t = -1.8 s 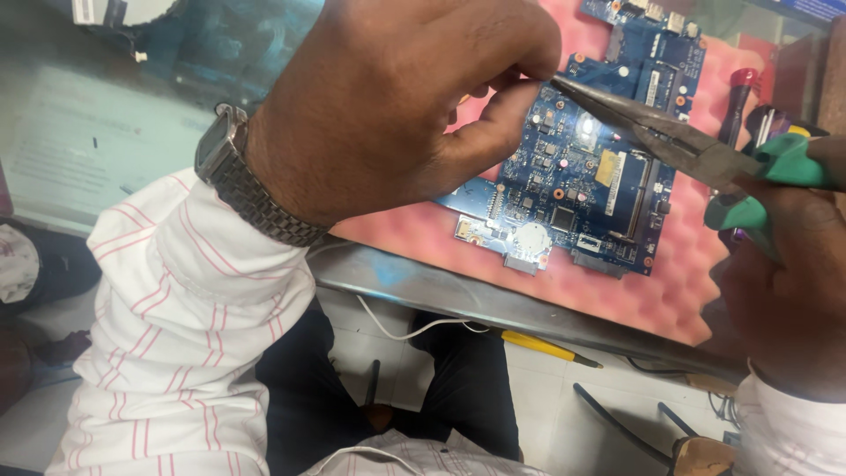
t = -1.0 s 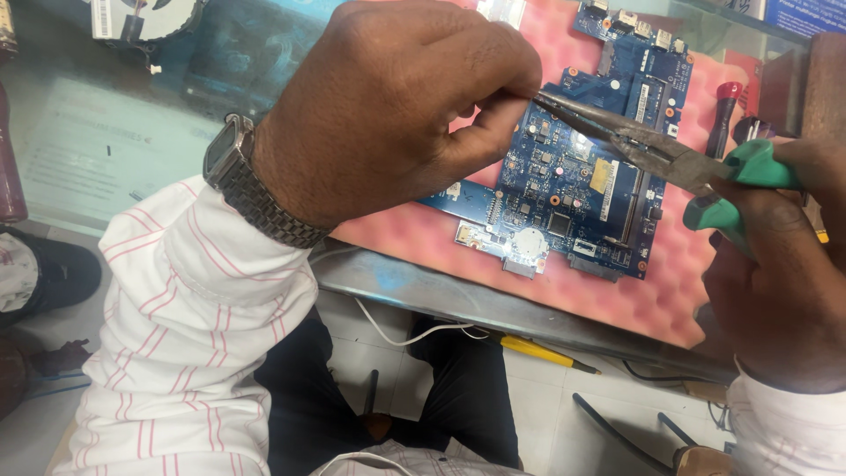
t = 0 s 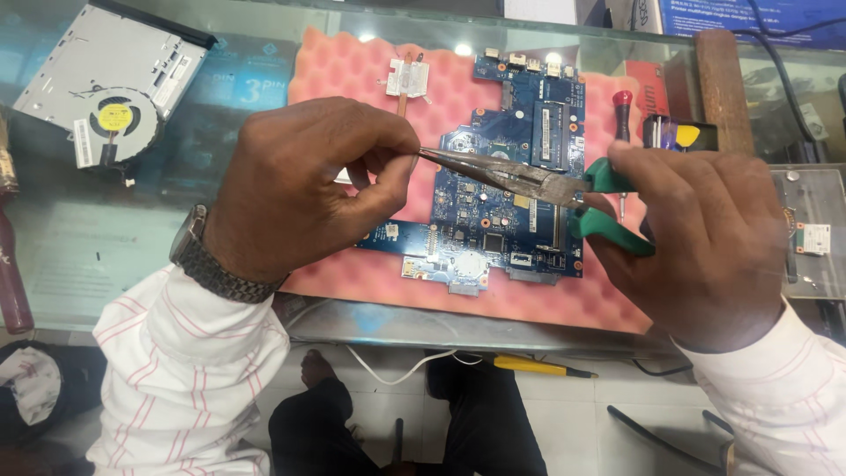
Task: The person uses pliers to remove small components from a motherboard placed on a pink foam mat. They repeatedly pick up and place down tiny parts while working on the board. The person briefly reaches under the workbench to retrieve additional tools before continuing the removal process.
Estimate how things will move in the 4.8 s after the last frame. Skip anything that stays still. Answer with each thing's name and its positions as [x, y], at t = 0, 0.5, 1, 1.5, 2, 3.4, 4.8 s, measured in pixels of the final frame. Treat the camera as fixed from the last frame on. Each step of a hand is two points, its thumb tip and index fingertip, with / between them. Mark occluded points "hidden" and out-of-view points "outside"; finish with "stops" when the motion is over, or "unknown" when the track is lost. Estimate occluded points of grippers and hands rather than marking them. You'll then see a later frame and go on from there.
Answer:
green-handled needle-nose pliers: [566, 190] [593, 190] [641, 201] [667, 212] [684, 228] [694, 186] [664, 222]
left hand: [412, 155]/[406, 151] [438, 188]/[437, 142] [450, 218]/[442, 191] [462, 235]/[446, 216] [457, 255]/[432, 238] [404, 186]/[404, 179] [403, 178]/[407, 168]
right hand: [602, 211]/[622, 159] [610, 193]/[640, 158] [641, 220]/[662, 182] [661, 229]/[696, 190] [664, 238]/[711, 194] [675, 201]/[712, 132] [679, 256]/[655, 246]

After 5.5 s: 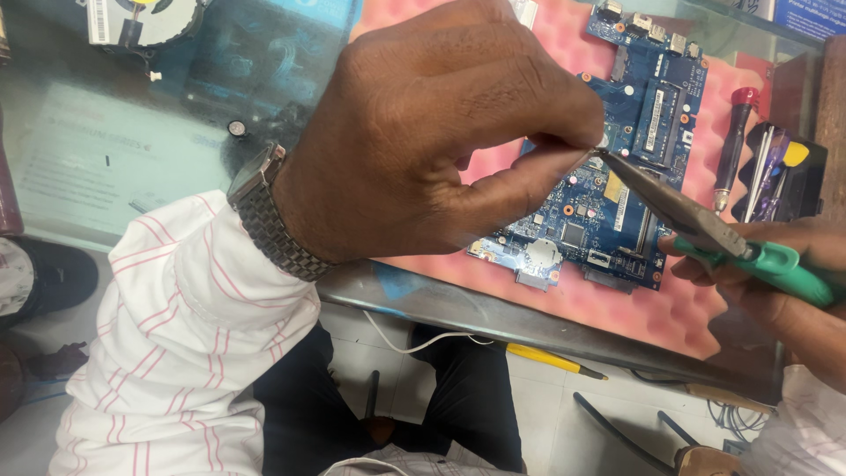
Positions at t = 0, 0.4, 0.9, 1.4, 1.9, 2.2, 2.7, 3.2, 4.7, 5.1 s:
green-handled needle-nose pliers: [731, 242] [746, 239] [718, 222] [708, 224] [689, 228] [646, 234] [631, 241] [631, 244] [674, 184] [777, 152]
left hand: [538, 153]/[555, 144] [538, 145]/[570, 108] [571, 152]/[585, 134] [568, 166]/[564, 155] [580, 156]/[610, 114] [575, 155]/[588, 132] [562, 172]/[579, 144] [559, 170]/[577, 154] [522, 74]/[512, 82] [589, 188]/[574, 174]
right hand: [736, 275]/[707, 260] [749, 282]/[724, 278] [706, 250]/[708, 244] [688, 246]/[708, 235] [668, 268]/[681, 251] [638, 283]/[651, 268] [623, 283]/[631, 267] [620, 285]/[631, 273] [688, 241]/[698, 213] [679, 229]/[730, 216]

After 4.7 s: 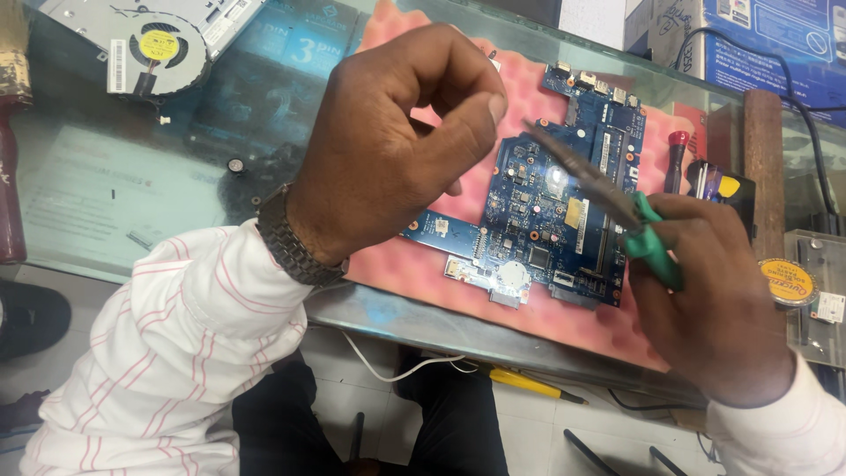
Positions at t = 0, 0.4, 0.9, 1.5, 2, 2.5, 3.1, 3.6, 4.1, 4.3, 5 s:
green-handled needle-nose pliers: [624, 212] [702, 183] [724, 176] [708, 191] [671, 231] [666, 230] [668, 232] [673, 231] [673, 228] [669, 220] [682, 224]
left hand: [483, 119]/[476, 126] [547, 214]/[533, 202] [620, 174]/[628, 157] [541, 130]/[552, 122] [506, 112]/[506, 125] unknown
right hand: [641, 261]/[645, 236] [631, 250]/[671, 237] [649, 226]/[693, 214] [691, 263]/[685, 246] [691, 284]/[665, 274] [691, 282]/[674, 279] [706, 291]/[679, 286] [689, 283]/[671, 264] [678, 269]/[652, 265] [685, 270]/[649, 256] [688, 261]/[648, 252]

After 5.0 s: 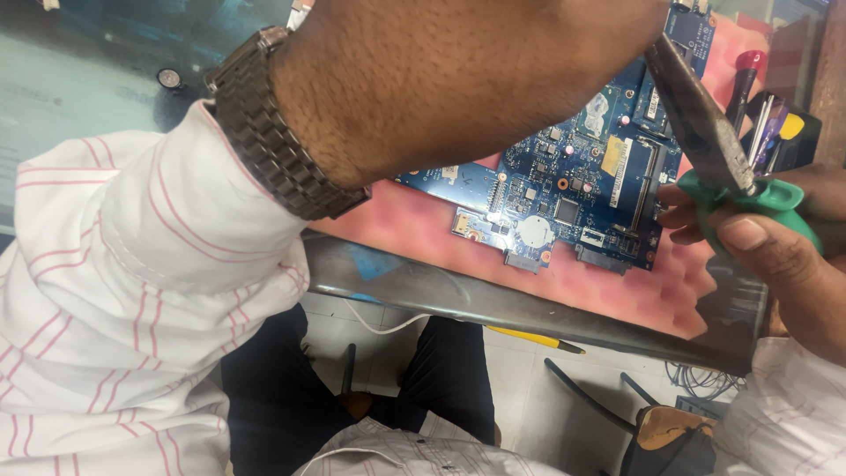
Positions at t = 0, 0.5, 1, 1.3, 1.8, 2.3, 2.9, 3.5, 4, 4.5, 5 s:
green-handled needle-nose pliers: [727, 169] [728, 169] [751, 167] [760, 167] [771, 173] [773, 180] [749, 177] [737, 180] [750, 172] [749, 179] [751, 193]
left hand: outside/[547, 36] [552, 7]/[546, 28] [566, 13]/[573, 17] [576, 48]/[589, 44] [600, 72]/[633, 53] [644, 79]/[702, 48] [617, 69]/[654, 52] [605, 61]/[629, 49] [599, 50]/[616, 45] [595, 48]/[599, 54] [583, 34]/[579, 48]
right hand: [730, 215]/[676, 200] [737, 223]/[691, 204] [759, 223]/[719, 208] [771, 224]/[711, 220] [772, 229]/[722, 229] [758, 235]/[752, 216] [728, 227]/[711, 201] [727, 231]/[699, 216] [740, 221]/[692, 202] [741, 231]/[694, 213] [742, 247]/[719, 222]

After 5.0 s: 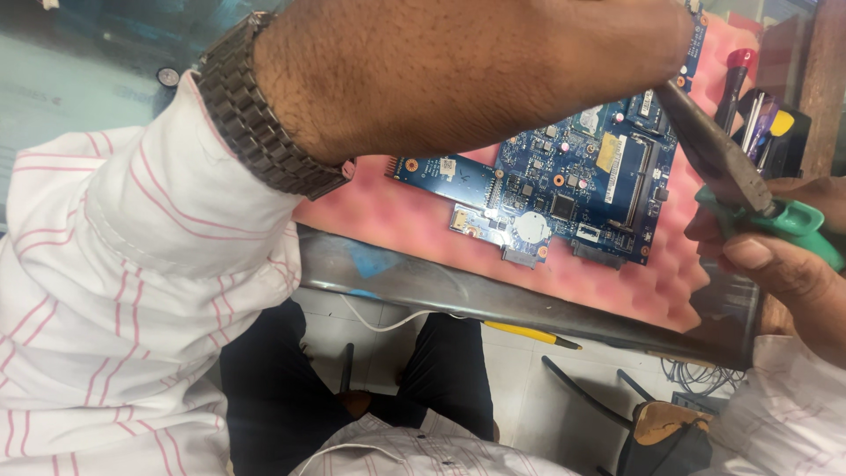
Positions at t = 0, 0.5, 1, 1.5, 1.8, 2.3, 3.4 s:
green-handled needle-nose pliers: [743, 189] [732, 210] [744, 198] [761, 149] [742, 160] outside [778, 402]
left hand: [577, 32]/[573, 46] [584, 70]/[541, 89] [552, 46]/[568, 41] [562, 21]/[678, 21] [565, 26]/[679, 28] outside outside
right hand: [735, 242]/[712, 218] [725, 257]/[713, 234] [731, 252]/[693, 208] [743, 208]/[696, 173] [741, 224]/[673, 198] outside [760, 465]/[790, 428]

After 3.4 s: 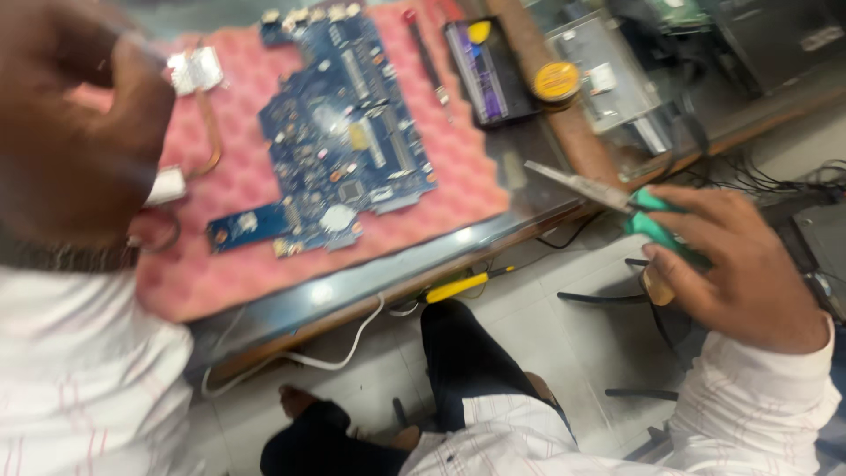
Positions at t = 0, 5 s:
green-handled needle-nose pliers: [628, 205] [514, 140]
left hand: [113, 37]/[108, 32] [426, 192]/[418, 187]

